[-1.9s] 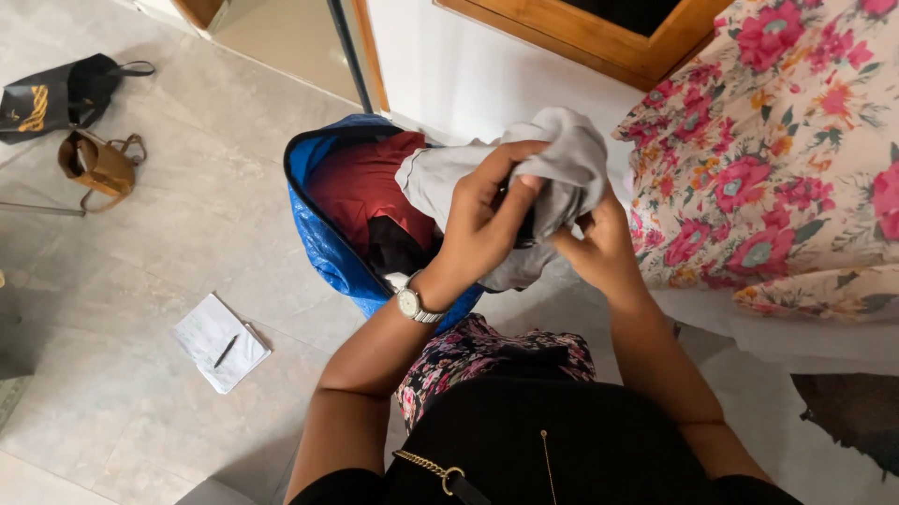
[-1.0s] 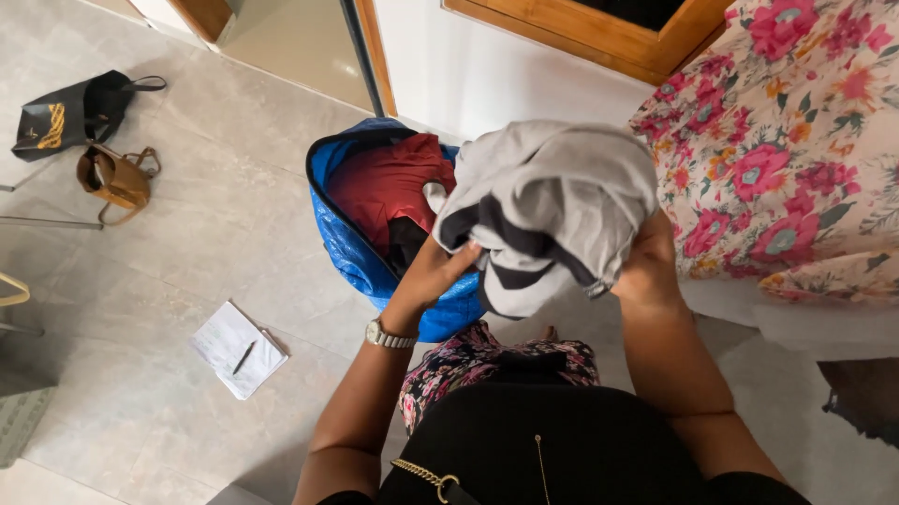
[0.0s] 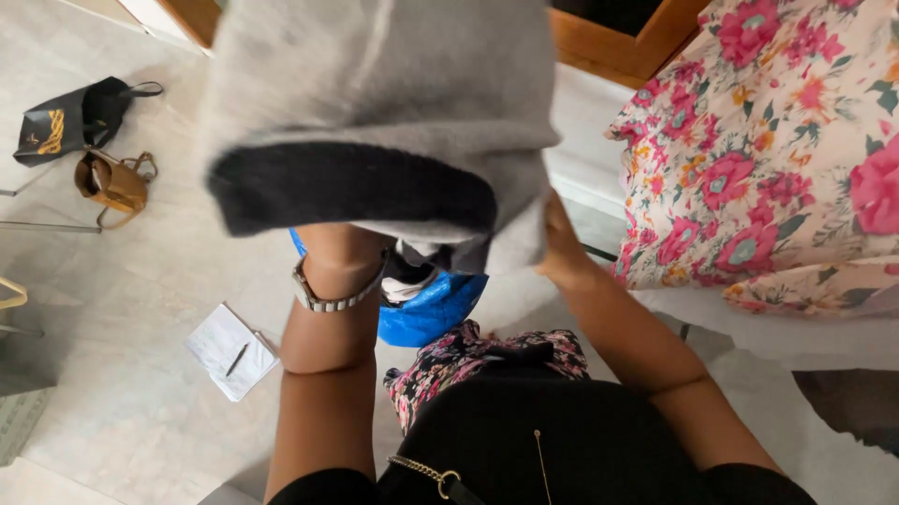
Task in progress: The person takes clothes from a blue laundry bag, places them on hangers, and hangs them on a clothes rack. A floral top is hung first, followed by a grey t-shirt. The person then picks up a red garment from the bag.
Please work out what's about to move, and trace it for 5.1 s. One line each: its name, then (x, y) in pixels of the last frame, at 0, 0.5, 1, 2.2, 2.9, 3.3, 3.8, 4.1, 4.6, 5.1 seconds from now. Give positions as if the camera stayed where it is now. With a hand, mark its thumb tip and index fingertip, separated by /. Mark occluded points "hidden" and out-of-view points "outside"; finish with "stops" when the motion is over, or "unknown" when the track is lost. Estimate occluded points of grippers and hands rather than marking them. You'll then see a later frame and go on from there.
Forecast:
grey t-shirt with black trim: (393, 133) (443, 178) (448, 166) (446, 169) (405, 197) (394, 204) (397, 203) (409, 201) (417, 202) (418, 202)
left hand: (400, 137)/(372, 102) (426, 136)/(392, 96) (483, 175)/(480, 138) (336, 107)/(320, 81) (427, 218)/(422, 211) (364, 180)/(378, 189) (404, 224)/(418, 194) (412, 233)/(436, 230) (355, 182)/(372, 194) (392, 212)/(400, 194)
right hand: (483, 230)/(480, 195) (503, 234)/(493, 213) (507, 181)/(512, 160) (581, 176)/(576, 164) (465, 215)/(449, 216) (471, 211)/(466, 199) (481, 201)/(471, 200) (494, 174)/(484, 177) (520, 168)/(507, 178) (521, 131)/(523, 129)

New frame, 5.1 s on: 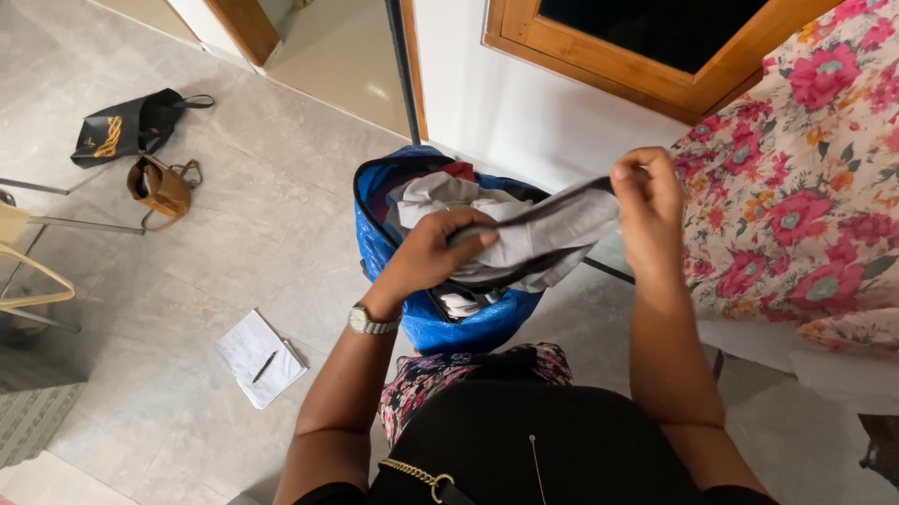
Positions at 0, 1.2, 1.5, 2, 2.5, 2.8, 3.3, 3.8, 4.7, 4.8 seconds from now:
grey t-shirt with black trim: (513, 231) (510, 224) (529, 225) (520, 226) (517, 211) (501, 214) (500, 228) (493, 207) (529, 213) (527, 220)
left hand: (491, 240)/(496, 223) (559, 241)/(553, 233) (513, 210)/(531, 222) (487, 190)/(504, 200) (550, 256)/(533, 226) (542, 237)/(533, 233) (455, 182)/(465, 200) (516, 210)/(514, 218) (441, 173)/(443, 143) (451, 182)/(459, 153)
right hand: (619, 169)/(621, 167) (612, 207)/(613, 206) (609, 203)/(631, 182) (589, 227)/(594, 228) (600, 216)/(597, 219) (545, 244)/(564, 199) (599, 224)/(608, 195) (533, 221)/(543, 217) (650, 200)/(644, 202) (626, 208)/(623, 207)

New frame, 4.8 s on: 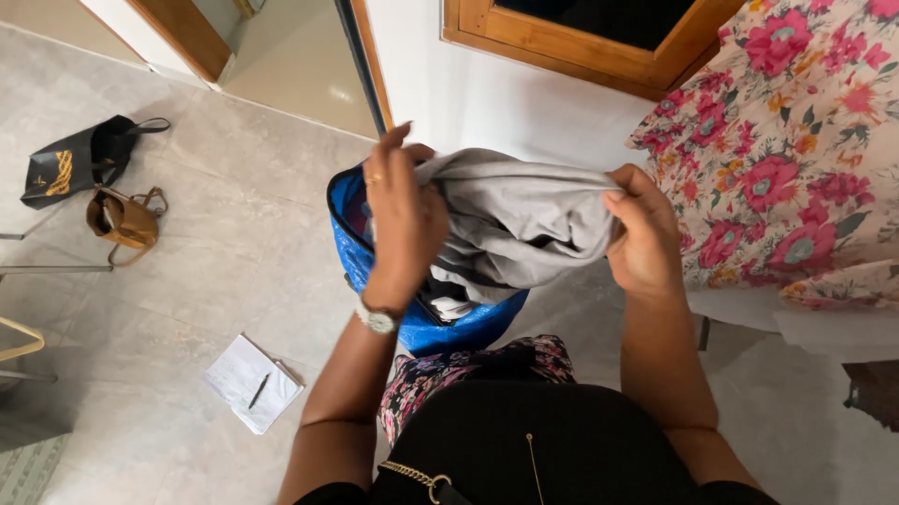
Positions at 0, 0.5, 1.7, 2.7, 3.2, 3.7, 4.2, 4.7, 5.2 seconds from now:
grey t-shirt with black trim: (513, 222) (515, 219) (570, 207) (458, 213) (475, 226) (482, 205) (488, 208) (494, 227) (496, 230)
left hand: (430, 192)/(436, 162) (545, 235)/(537, 227) (460, 247)/(436, 230) (530, 227)/(542, 174) (469, 222)/(477, 191) (452, 133)/(453, 130) (517, 264)/(512, 250) (465, 219)/(474, 217) (466, 206)/(479, 214)
right hand: (609, 198)/(606, 198) (597, 205)/(592, 204) (754, 156)/(790, 139) (521, 230)/(541, 174) (555, 217)/(552, 201) (561, 244)/(562, 221) (557, 254)/(574, 238) (551, 243)/(536, 234) (540, 219)/(561, 181)

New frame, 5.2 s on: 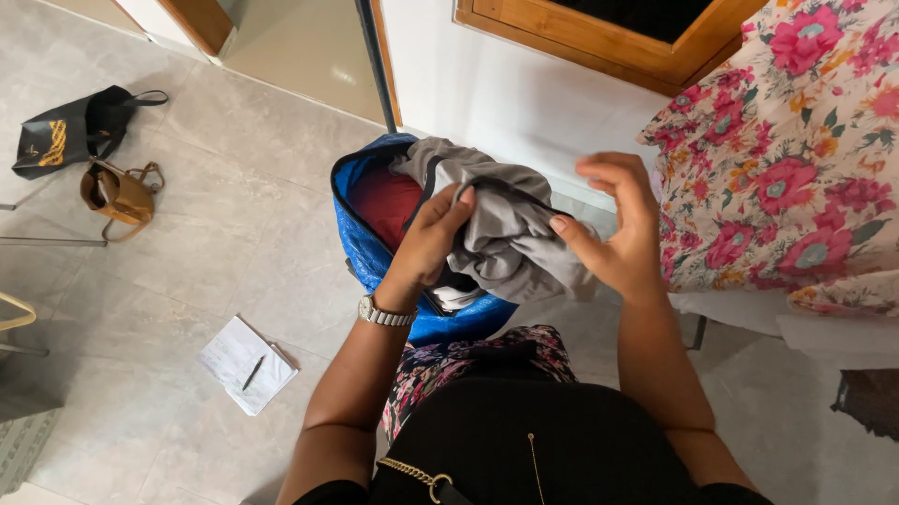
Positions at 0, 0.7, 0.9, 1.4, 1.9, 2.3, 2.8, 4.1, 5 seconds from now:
grey t-shirt with black trim: (503, 222) (516, 217) (520, 225) (520, 239) (506, 237) (506, 236) (513, 233) (500, 237) (509, 241)
left hand: (473, 196)/(486, 204) (548, 259)/(513, 231) (519, 230)/(508, 219) (476, 200)/(491, 209) (468, 196)/(483, 204) (480, 200)/(485, 205) (444, 186)/(430, 169) (463, 180)/(470, 185) (489, 194)/(490, 197)
right hand: (550, 212)/(574, 174) (569, 212)/(571, 228) (575, 227)/(578, 238) (598, 186)/(616, 180) (538, 231)/(547, 225) (553, 234)/(563, 238) (605, 206)/(606, 221) (544, 224)/(544, 217) (537, 227)/(547, 208)

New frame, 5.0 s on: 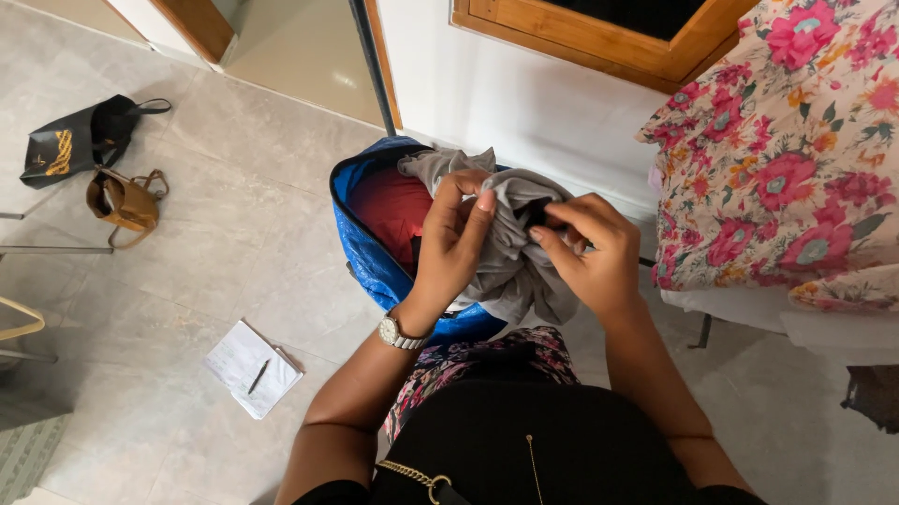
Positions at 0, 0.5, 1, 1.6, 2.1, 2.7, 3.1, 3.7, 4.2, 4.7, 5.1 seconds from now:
grey t-shirt with black trim: (508, 241) (506, 242) (511, 242) (501, 233) (577, 198) (510, 209) (459, 263) (455, 253) (442, 243) stops
left hand: (487, 194)/(488, 198) (489, 192)/(488, 194) (504, 206)/(501, 203) (442, 195)/(429, 198) (456, 249)/(459, 234) (304, 175)/(313, 186) (439, 230)/(411, 202) (391, 222)/(386, 226) (257, 187)/(274, 187) (430, 229)/(415, 207) (420, 233)/(416, 224)
right hand: (536, 226)/(546, 208) (524, 225)/(522, 222) (525, 208)/(533, 211) (563, 142)/(571, 154) (770, 37)/(775, 35) (832, 76)/(823, 106) (521, 199)/(519, 181) (513, 229)/(515, 221) (624, 182)/(629, 185) (532, 209)/(533, 191) (456, 249)/(453, 229)

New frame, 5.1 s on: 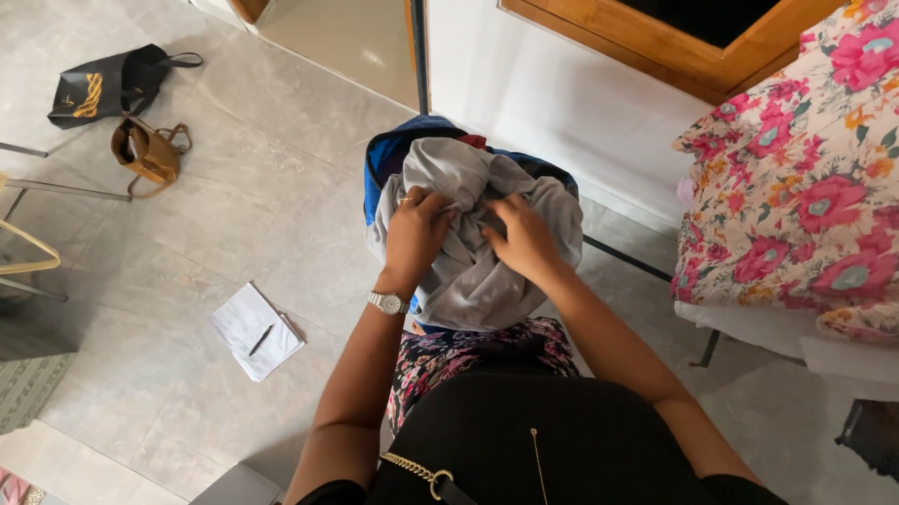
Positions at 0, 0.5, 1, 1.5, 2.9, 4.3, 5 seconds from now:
grey t-shirt with black trim: (475, 231) (466, 224) (472, 223) (475, 223) (556, 188) (583, 186) (709, 145)
left hand: (453, 212)/(450, 202) (331, 168)/(334, 167) (357, 189)/(341, 169) (427, 204)/(403, 160) (493, 258)/(471, 192) (572, 146)/(576, 120) (580, 247)/(549, 229)
right hand: (487, 232)/(486, 212) (585, 190)/(588, 186) (595, 190)/(606, 170) (481, 231)/(479, 188) (661, 140)/(691, 117) (620, 161)/(616, 143) (828, 108)/(854, 119)

